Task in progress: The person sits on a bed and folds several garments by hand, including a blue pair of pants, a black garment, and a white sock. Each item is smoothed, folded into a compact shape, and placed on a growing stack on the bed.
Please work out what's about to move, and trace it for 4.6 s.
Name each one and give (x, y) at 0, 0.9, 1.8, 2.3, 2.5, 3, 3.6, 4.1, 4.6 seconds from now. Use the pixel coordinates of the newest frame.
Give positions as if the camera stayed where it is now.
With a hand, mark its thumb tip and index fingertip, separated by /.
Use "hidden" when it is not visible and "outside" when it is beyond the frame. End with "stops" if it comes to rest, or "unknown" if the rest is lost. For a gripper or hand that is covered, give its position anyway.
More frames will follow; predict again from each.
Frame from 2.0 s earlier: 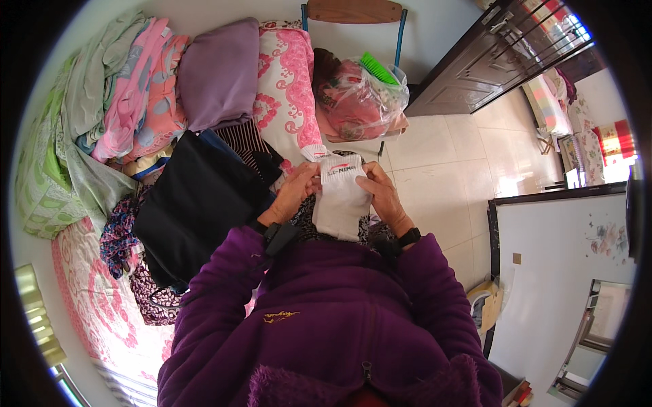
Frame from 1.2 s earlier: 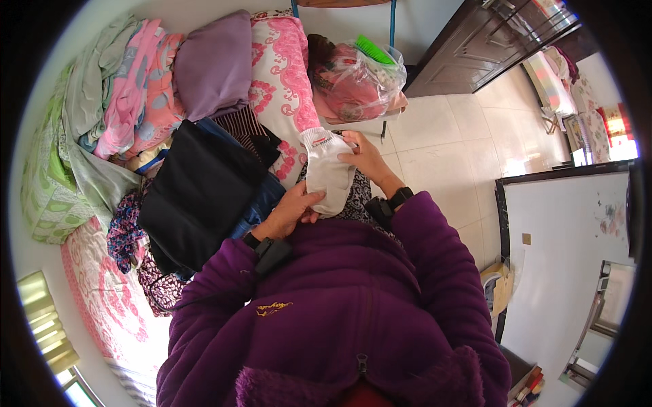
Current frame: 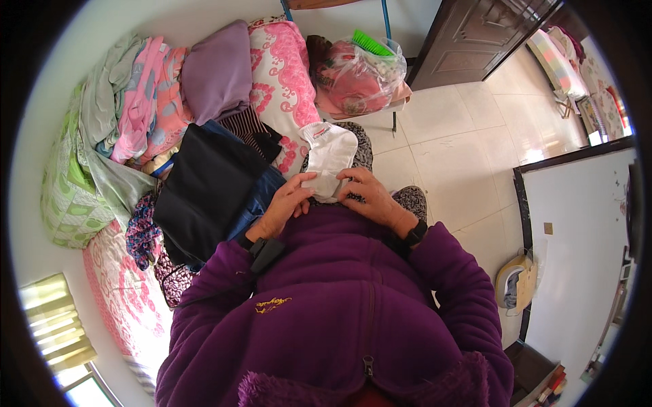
left hand: (313, 190)/(317, 175) (321, 213)/(321, 185) (318, 214)/(319, 194) (320, 207)/(323, 183) (324, 211)/(330, 191) (318, 204)/(330, 193) (323, 203)/(323, 183) (321, 201)/(321, 184) (321, 195)/(319, 187)
right hand: (346, 204)/(345, 197) (341, 203)/(336, 193) (333, 204)/(331, 198) (335, 203)/(334, 198) (336, 207)/(336, 199) (343, 203)/(340, 193) (342, 202)/(343, 194) (346, 191)/(347, 189) (344, 194)/(347, 189)

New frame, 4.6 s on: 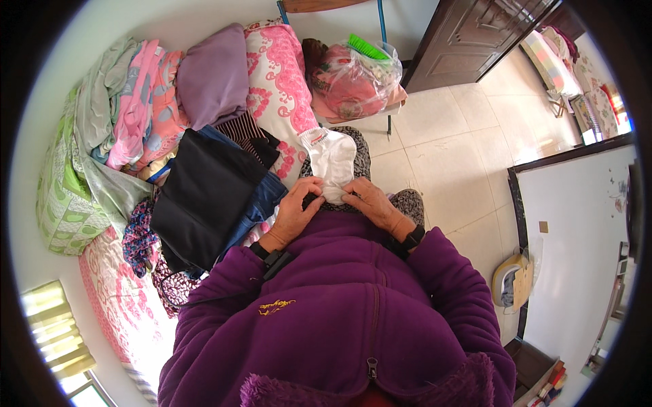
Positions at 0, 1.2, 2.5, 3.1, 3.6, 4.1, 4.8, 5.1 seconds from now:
left hand: (320, 201)/(318, 192) (319, 196)/(321, 193) (324, 182)/(325, 173) (333, 199)/(332, 184) (331, 197)/(332, 184) (332, 195)/(332, 182) (324, 190)/(322, 181) (326, 175)/(320, 172)
right hand: (344, 199)/(346, 194) (343, 197)/(340, 192) (350, 185)/(354, 189) (351, 174)/(355, 179) (350, 184)/(355, 190) (355, 184)/(361, 182) (344, 185)/(345, 180) (347, 176)/(350, 169)

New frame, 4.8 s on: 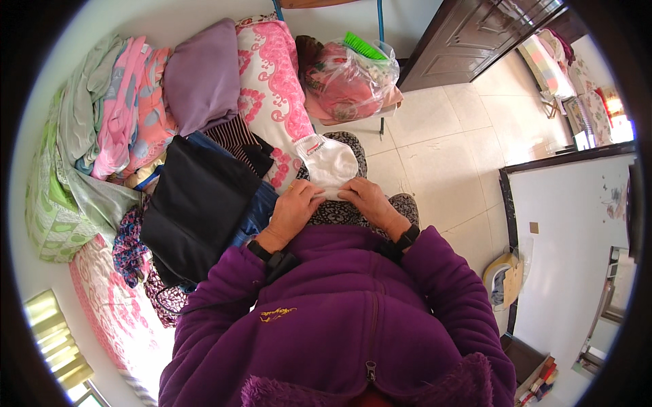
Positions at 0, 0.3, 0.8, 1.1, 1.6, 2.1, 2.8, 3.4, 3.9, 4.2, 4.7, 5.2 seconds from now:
pair of white socks: (329, 166) (329, 163) (328, 162) (328, 162) (328, 161) (329, 162) (328, 163) (327, 163) (327, 158) (328, 170) (329, 181) (326, 183)
left hand: (321, 200)/(319, 192) (322, 184)/(315, 181) (288, 165)/(289, 167) (312, 190)/(309, 183) (312, 187)/(308, 179) (315, 187)/(310, 183) (312, 189)/(306, 181) (322, 198)/(321, 185) (325, 181)/(320, 178) (326, 192)/(320, 192) (313, 157)/(310, 155) (323, 154)/(320, 151)
right hand: (342, 195)/(343, 190) (344, 185)/(347, 178) (341, 191)/(338, 180) (343, 189)/(341, 178) (342, 188)/(342, 176) (341, 190)/(341, 176) (342, 193)/(337, 183) (340, 188)/(337, 185) (341, 186)/(335, 173) (347, 201)/(337, 187) (343, 209)/(336, 198) (344, 219)/(335, 207)

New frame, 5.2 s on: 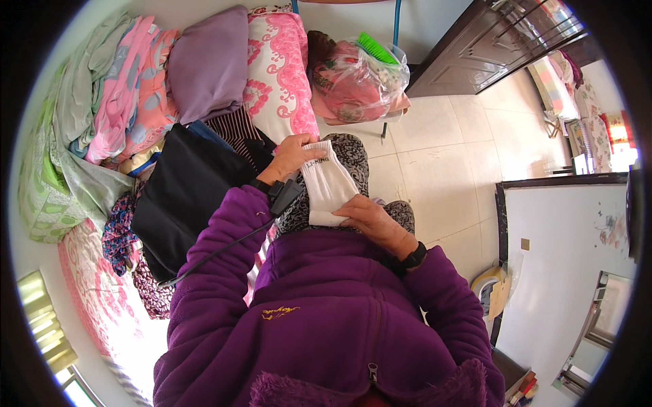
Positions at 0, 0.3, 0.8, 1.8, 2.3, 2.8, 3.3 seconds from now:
left hand: (327, 156)/(323, 151) (327, 159)/(322, 158) (316, 168)/(317, 154) (328, 217)/(331, 201) (329, 206)/(328, 195) (329, 191)/(328, 175) (305, 188)/(304, 173)
right hand: (343, 225)/(335, 212) (343, 215)/(338, 208) (343, 204)/(343, 196) (343, 201)/(338, 195) (346, 182)/(340, 175) (343, 197)/(335, 185) (345, 185)/(335, 179)

